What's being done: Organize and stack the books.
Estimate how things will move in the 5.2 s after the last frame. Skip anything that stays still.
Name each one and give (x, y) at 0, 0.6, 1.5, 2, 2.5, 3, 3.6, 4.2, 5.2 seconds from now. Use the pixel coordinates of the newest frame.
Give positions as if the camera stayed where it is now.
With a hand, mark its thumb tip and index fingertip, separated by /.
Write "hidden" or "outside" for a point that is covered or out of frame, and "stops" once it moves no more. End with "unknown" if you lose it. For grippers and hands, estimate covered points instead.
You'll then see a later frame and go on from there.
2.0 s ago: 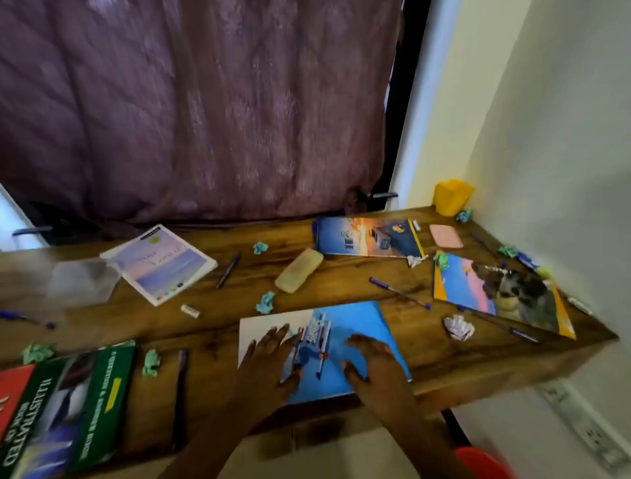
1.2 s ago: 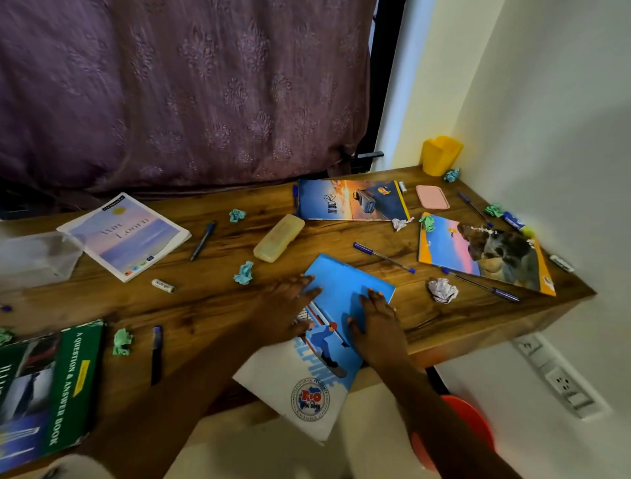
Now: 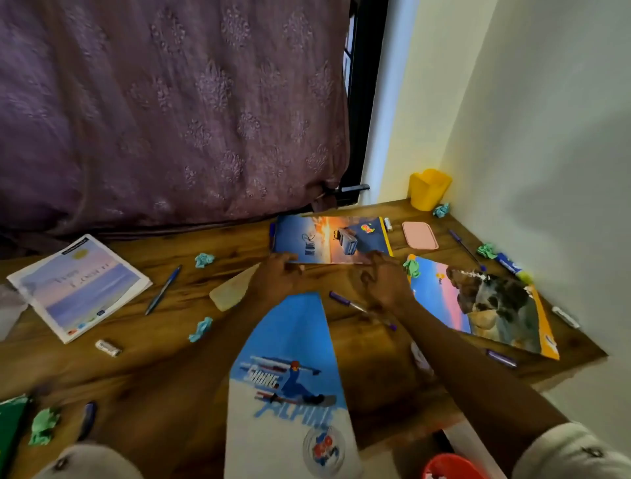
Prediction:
notebook with car and sunset cover: (331, 240) (332, 242) (335, 227) (325, 229) (288, 318) (286, 387) (295, 360) (293, 353) (293, 353)
orange notebook with rocky landscape cover: (481, 304) (481, 304) (481, 304) (481, 304) (481, 304) (481, 304) (481, 304) (481, 304) (465, 300)
left hand: (303, 268)/(296, 260) (305, 249)/(289, 234) (305, 237)/(291, 233) (295, 241)/(279, 227) (242, 296)/(244, 273) (255, 390)/(231, 355) (266, 363)/(246, 334) (373, 327)/(364, 303) (439, 309)/(421, 284)
right hand: (361, 271)/(367, 259) (370, 228)/(371, 233) (374, 214)/(377, 208) (375, 231)/(389, 218) (325, 316)/(322, 309) (320, 378)/(336, 360) (333, 356)/(344, 338) (439, 316)/(444, 301) (521, 330)/(534, 315)

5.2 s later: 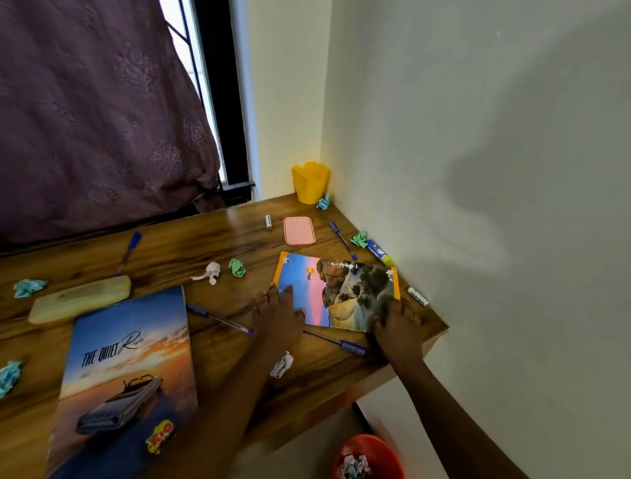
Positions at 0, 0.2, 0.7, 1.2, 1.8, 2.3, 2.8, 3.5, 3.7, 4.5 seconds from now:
orange notebook with rocky landscape cover: (337, 291) (337, 293) (312, 274) (127, 362) (148, 377) (151, 379) (163, 367) stops
left hand: (303, 306)/(288, 282) (295, 298)/(280, 273) (240, 273)/(230, 241) (27, 301)/(35, 296) (78, 435)/(52, 394) (85, 441)/(64, 397) outside outside outside outside
right hand: (376, 316)/(389, 299) (380, 300)/(394, 288) (371, 297)/(369, 293) (153, 392)/(139, 357) (173, 392)/(192, 367) (172, 396)/(193, 364) outside outside outside outside

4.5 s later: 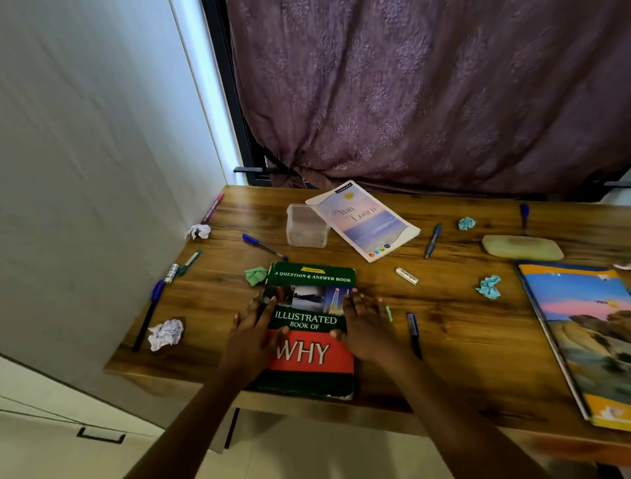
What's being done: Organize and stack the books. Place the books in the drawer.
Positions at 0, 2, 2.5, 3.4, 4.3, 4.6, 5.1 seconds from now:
green and red Illustrated Book of Why: (308, 329) (355, 342) stops
pastel Win Learn notebook: (362, 219) (315, 317) (308, 321) (281, 285) stops
wooden desk drawer: (562, 447) (562, 447) (562, 447) (562, 447) (562, 447) (554, 405) (599, 463)
left hand: (290, 325)/(271, 295) (300, 338)/(270, 307) (276, 330)/(268, 311) (544, 443)/(555, 435) (581, 453)/(587, 442) (583, 453)/(592, 443) outside
right hand: (330, 327)/(346, 290) (344, 311)/(355, 287) (324, 321)/(350, 293) (572, 458)/(554, 447) outside outside outside

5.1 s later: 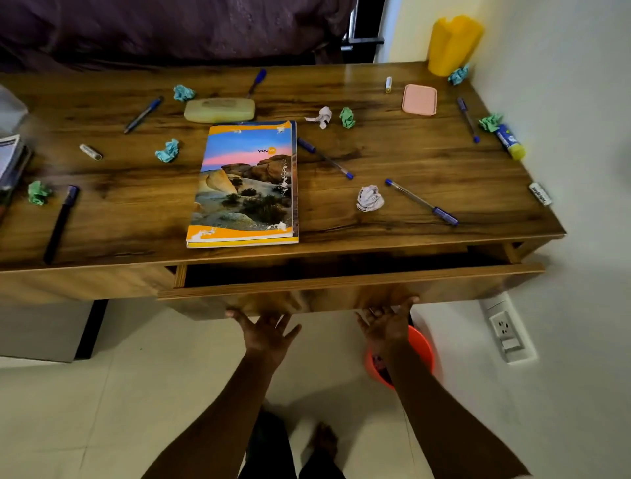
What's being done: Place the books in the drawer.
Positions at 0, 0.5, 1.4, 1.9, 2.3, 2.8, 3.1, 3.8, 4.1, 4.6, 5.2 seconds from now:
orange notebook with rocky landscape cover: (245, 182) (245, 182) (245, 182) (245, 182) (250, 181) (246, 216) (241, 260) (300, 390) (334, 329) (360, 333) (448, 327)
wooden desk drawer: (350, 296) (353, 298) (369, 426) (372, 437) stops
left hand: (232, 307)/(275, 301) (299, 316)/(290, 287) outside/(287, 424) (250, 274)/(224, 243) (218, 208)/(204, 203) (209, 233)/(205, 236) (192, 284)/(197, 277) (252, 409)/(261, 390) (303, 359)/(297, 343) (310, 351)/(315, 330) (397, 347)/(406, 326)
right hand: (413, 297)/(374, 293) (366, 311)/(376, 280) (362, 477)/(380, 420) (293, 288)/(301, 253) (274, 213)/(290, 196) (277, 234)/(297, 219) (274, 278)/(297, 260) (349, 389)/(352, 366) (369, 351)/(372, 335) (401, 352)/(399, 341) (458, 360)/(451, 329)

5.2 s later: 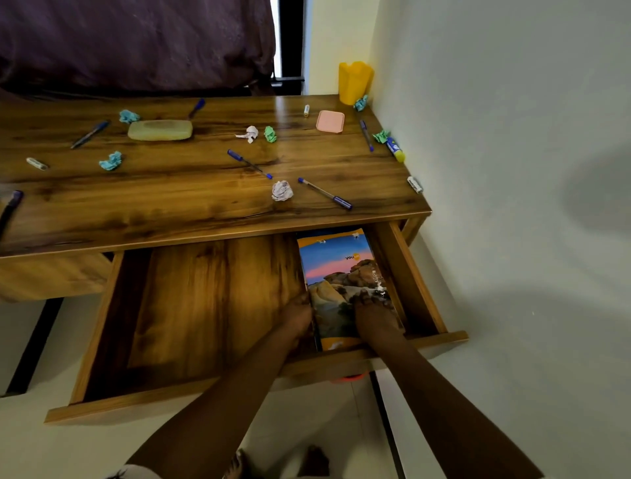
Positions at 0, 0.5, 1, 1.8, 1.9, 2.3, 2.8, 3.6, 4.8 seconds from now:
orange notebook with rocky landscape cover: (345, 284) (358, 284) (349, 281) stops
green and red Illustrated Book of Why: outside outside outside outside outside outside outside (151, 312) (202, 280)
pastel Win Learn notebook: outside outside outside outside outside outside outside (210, 337) (245, 302)
left hand: (310, 309)/(319, 292) (324, 309)/(332, 293) (122, 255)/(127, 242) outside outside outside outside (164, 355)/(169, 337) (213, 321)/(209, 305)
right hand: (359, 314)/(356, 293) (367, 316)/(368, 303) (176, 271)/(176, 257) outside outside outside outside (239, 334)/(250, 321) (277, 320)/(289, 299)

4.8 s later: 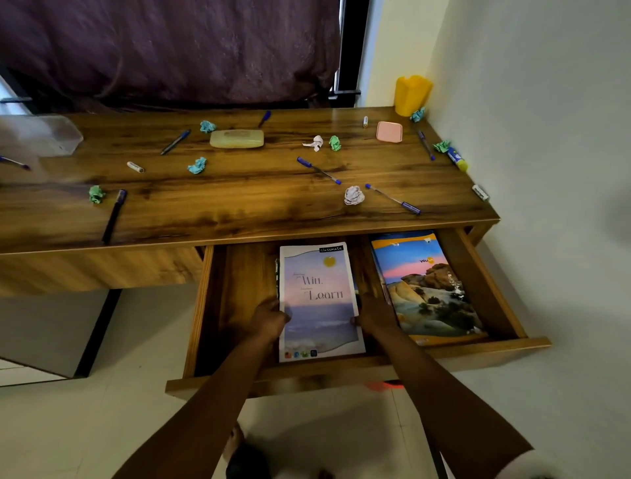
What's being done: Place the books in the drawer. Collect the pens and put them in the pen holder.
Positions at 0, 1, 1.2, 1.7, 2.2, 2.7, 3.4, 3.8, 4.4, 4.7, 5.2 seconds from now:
green and red Illustrated Book of Why: (277, 277) (299, 280) (389, 315) (394, 318) (392, 312) hidden hidden hidden hidden hidden hidden
pastel Win Learn notebook: (318, 299) (343, 296) (346, 294) (351, 296) (349, 294) (349, 294) hidden hidden hidden hidden hidden
wooden desk drawer: (360, 370) (360, 370) (360, 370) (360, 370) (363, 366) (343, 292) (334, 251) (339, 252) stops
clear ballpoint pen with blue cap: (393, 200) (393, 200) (393, 200) (393, 200) (393, 200) (393, 200) (393, 200) (393, 200) (393, 200) (382, 192) (380, 159)
left hand: (290, 315)/(284, 300) (310, 304)/(303, 289) (315, 290)/(309, 279) (331, 304)/(319, 289) (317, 384)/(307, 347) (305, 305)/(299, 270) (288, 248)/(282, 215) (286, 249)/(282, 218) (300, 215)/(285, 211) (324, 187)/(319, 183) (360, 147)/(373, 159)
right hand: (348, 318)/(358, 298) (387, 302)/(395, 286) (410, 292)/(420, 272) (405, 300)/(414, 287) (353, 370)/(363, 334) (344, 300)/(349, 260) (352, 256)/(345, 219) (350, 256)/(345, 219) (363, 214)/(357, 207) (387, 189)/(385, 182) (384, 164)/(375, 160)

